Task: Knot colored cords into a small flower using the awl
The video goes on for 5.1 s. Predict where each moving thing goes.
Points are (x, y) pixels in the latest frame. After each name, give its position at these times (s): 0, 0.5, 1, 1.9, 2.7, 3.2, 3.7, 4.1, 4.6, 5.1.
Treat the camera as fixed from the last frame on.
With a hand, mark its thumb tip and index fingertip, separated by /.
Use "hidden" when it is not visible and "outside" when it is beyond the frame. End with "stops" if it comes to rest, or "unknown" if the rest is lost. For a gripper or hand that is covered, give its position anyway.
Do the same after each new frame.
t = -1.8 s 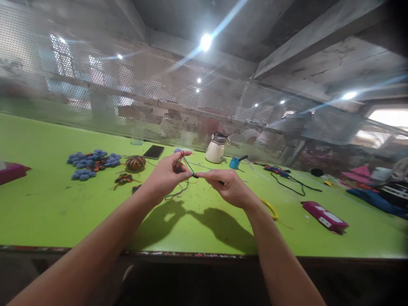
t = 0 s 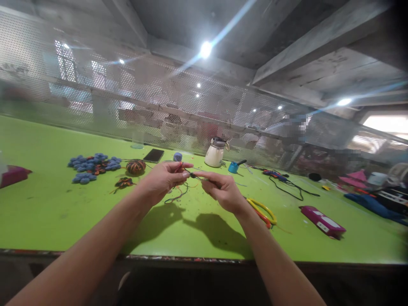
multicolored cord flower piece: (193, 175) (197, 172) (193, 178) (194, 179) (194, 178) (191, 184) (193, 181) (196, 174) stops
green-handled awl: (210, 182) (208, 184) (207, 186) (209, 183) (205, 182) (201, 188) (203, 184) (205, 191) (206, 181) (210, 178)
left hand: (193, 174)/(193, 166) (198, 178)/(188, 180) (190, 180)/(186, 168) (193, 176)/(191, 162) (196, 180)/(179, 154) (191, 186)/(188, 155) (196, 185)/(187, 155) (196, 177)/(189, 148) (197, 176)/(186, 150) (197, 176)/(185, 147)
right hand: (203, 184)/(193, 175) (202, 177)/(197, 168) (199, 184)/(193, 179) (201, 182)/(192, 178) (198, 181)/(193, 179) (194, 186)/(193, 188) (194, 184)/(192, 182) (198, 176)/(198, 175) (203, 179)/(200, 172) (206, 180)/(204, 177)

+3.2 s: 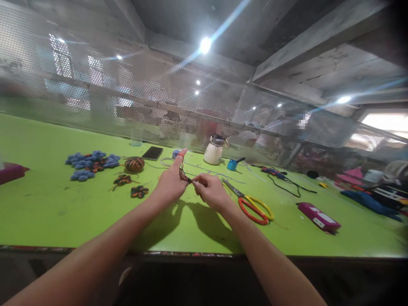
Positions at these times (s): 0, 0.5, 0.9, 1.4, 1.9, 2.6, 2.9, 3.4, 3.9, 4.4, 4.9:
multicolored cord flower piece: (189, 181) (191, 178) (194, 171) (193, 171) (193, 171) (192, 172) (191, 171) (188, 170) (191, 172) stops
green-handled awl: (200, 185) (201, 181) (203, 188) (205, 178) (209, 175) (209, 177) (206, 178) (204, 185) stops
left hand: (189, 183)/(187, 152) (194, 182)/(185, 153) (195, 174)/(187, 145) (195, 173)/(185, 148) (195, 173)/(183, 144) (194, 173)/(186, 149) (193, 173)/(191, 155) (187, 174)/(187, 160) (191, 175)/(190, 163) (197, 175)/(193, 161) (196, 176)/(192, 160)
right hand: (193, 183)/(192, 185) (193, 181)/(190, 179) (196, 174)/(196, 172) (201, 176)/(199, 169) (204, 177)/(202, 174) (206, 178)/(204, 176) (204, 178)/(202, 178) (198, 177)/(197, 177) (197, 175)/(196, 174) (198, 175)/(195, 168) (198, 175)/(195, 168)

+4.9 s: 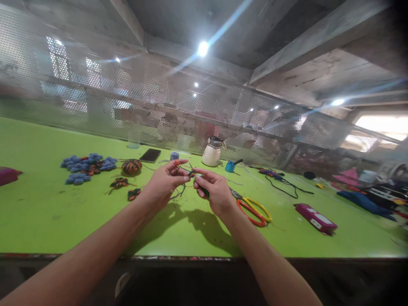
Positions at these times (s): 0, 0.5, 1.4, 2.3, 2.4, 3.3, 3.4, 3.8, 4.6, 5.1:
green-handled awl: (203, 190) (203, 189) (202, 189) (200, 183) (200, 183) (199, 182) (199, 183) (203, 190) (205, 186) (203, 181)
left hand: (193, 178)/(189, 162) (191, 179)/(188, 163) (191, 179)/(185, 159) (190, 180)/(188, 162) (189, 181)/(187, 164) (186, 181)/(187, 167) (186, 181)/(187, 169) (186, 181)/(187, 164) (196, 177)/(196, 158) (190, 180)/(176, 151)
right hand: (195, 177)/(192, 170) (195, 178)/(192, 171) (195, 179)/(192, 172) (193, 178)/(190, 172) (193, 179)/(190, 173) (193, 182)/(187, 177) (193, 183)/(187, 178) (194, 183)/(189, 177) (199, 175)/(198, 164) (196, 181)/(190, 173)

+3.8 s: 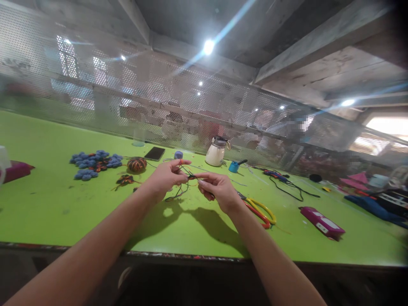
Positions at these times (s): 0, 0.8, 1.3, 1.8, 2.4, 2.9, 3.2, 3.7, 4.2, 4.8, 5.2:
multicolored cord flower piece: (191, 177) (201, 172) (195, 175) (199, 178) (201, 175) (202, 174) (201, 174) (201, 175) (200, 173) (196, 176) (195, 180)
green-handled awl: (208, 190) (209, 186) (208, 181) (210, 181) (212, 178) (213, 178) (212, 179) (212, 187) (212, 187) (213, 181) (217, 186)
left hand: (191, 180)/(192, 164) (201, 177)/(201, 158) (195, 179)/(181, 150) (194, 177)/(195, 154) (183, 175)/(198, 161) (201, 181)/(201, 164) (198, 178)/(194, 157) (201, 178)/(196, 154) (202, 179)/(194, 156) (195, 177)/(188, 154) (193, 179)/(189, 156)
right hand: (199, 183)/(193, 177) (204, 175)/(203, 163) (201, 181)/(195, 172) (206, 182)/(198, 173) (208, 180)/(202, 171) (208, 178)/(203, 169) (208, 179)/(202, 169) (206, 178)/(201, 168) (204, 177)/(200, 169) (207, 183)/(198, 175) (209, 185)/(196, 180)

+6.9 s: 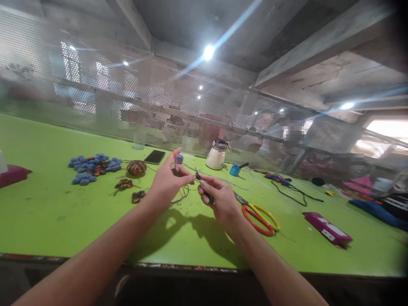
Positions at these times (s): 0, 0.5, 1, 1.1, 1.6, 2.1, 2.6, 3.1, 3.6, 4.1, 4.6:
green-handled awl: (208, 196) (215, 189) (213, 186) (213, 186) (209, 188) (208, 187) (204, 187) (205, 195) (208, 197) stops
left hand: (198, 178)/(182, 150) (192, 176)/(184, 149) (191, 178)/(191, 157) (192, 179)/(194, 164) (196, 184)/(199, 169) (193, 185)/(196, 173) (197, 181)/(193, 163) (199, 187)/(194, 166) (196, 182)/(192, 167) (198, 182)/(194, 167) (196, 184)/(198, 168)

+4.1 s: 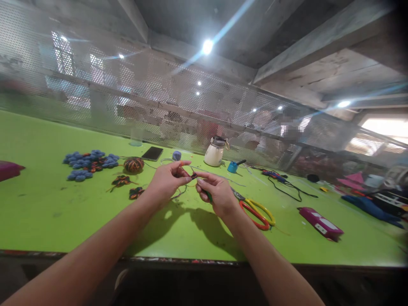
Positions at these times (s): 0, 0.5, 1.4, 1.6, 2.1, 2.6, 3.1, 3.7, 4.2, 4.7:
green-handled awl: (206, 192) (206, 191) (203, 187) (202, 187) (202, 188) (202, 190) (202, 188) (200, 189) (203, 190) (204, 181)
left hand: (196, 179)/(192, 164) (194, 180)/(196, 164) (192, 182)/(195, 167) (187, 183)/(195, 165) (192, 181)/(194, 169) (191, 181)/(192, 162) (191, 170)/(195, 167) (194, 184)/(195, 169) (196, 176)/(197, 162) (191, 175)/(193, 158)

